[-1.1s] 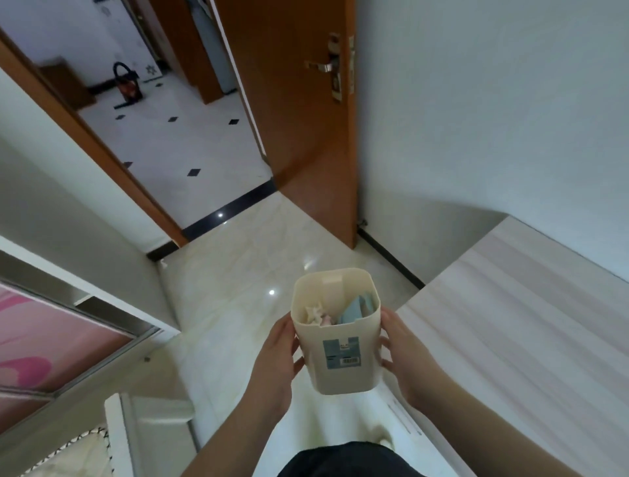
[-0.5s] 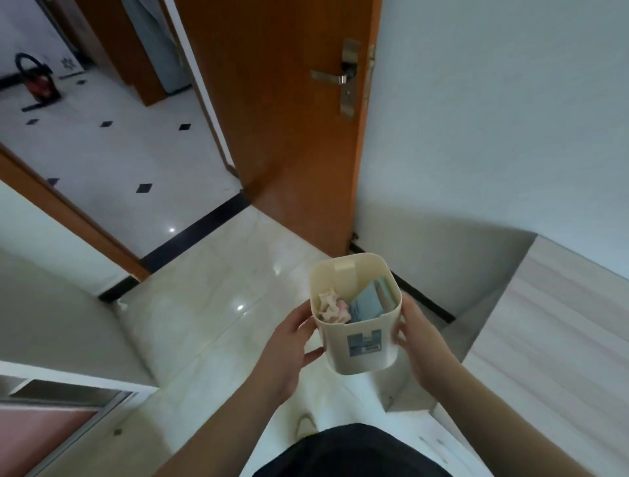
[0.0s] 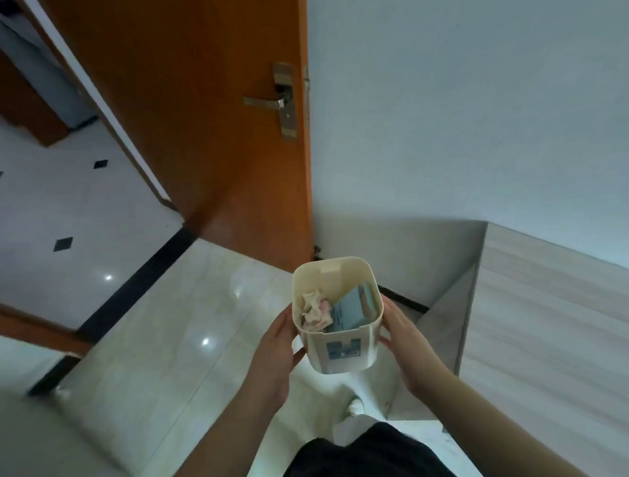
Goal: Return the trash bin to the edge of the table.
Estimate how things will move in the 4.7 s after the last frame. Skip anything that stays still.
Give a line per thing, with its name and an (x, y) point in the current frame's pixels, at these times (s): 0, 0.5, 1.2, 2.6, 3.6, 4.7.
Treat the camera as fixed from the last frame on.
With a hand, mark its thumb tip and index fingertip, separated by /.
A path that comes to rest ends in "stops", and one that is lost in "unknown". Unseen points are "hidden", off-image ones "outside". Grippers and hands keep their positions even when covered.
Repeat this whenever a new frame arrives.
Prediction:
small cream plastic trash bin: (338, 314) (409, 250) (464, 217) (537, 231) (552, 231) (561, 220)
left hand: (298, 310)/(309, 299) (375, 251)/(381, 240) (431, 211)/(441, 203) (504, 223)/(513, 218) (514, 202)/(534, 212) (531, 198)/(539, 206)
right hand: (374, 303)/(355, 294) (446, 248)/(428, 240) (495, 231)/(485, 218) (565, 243)/(557, 234) (591, 269)/(565, 264) (601, 254)/(579, 248)

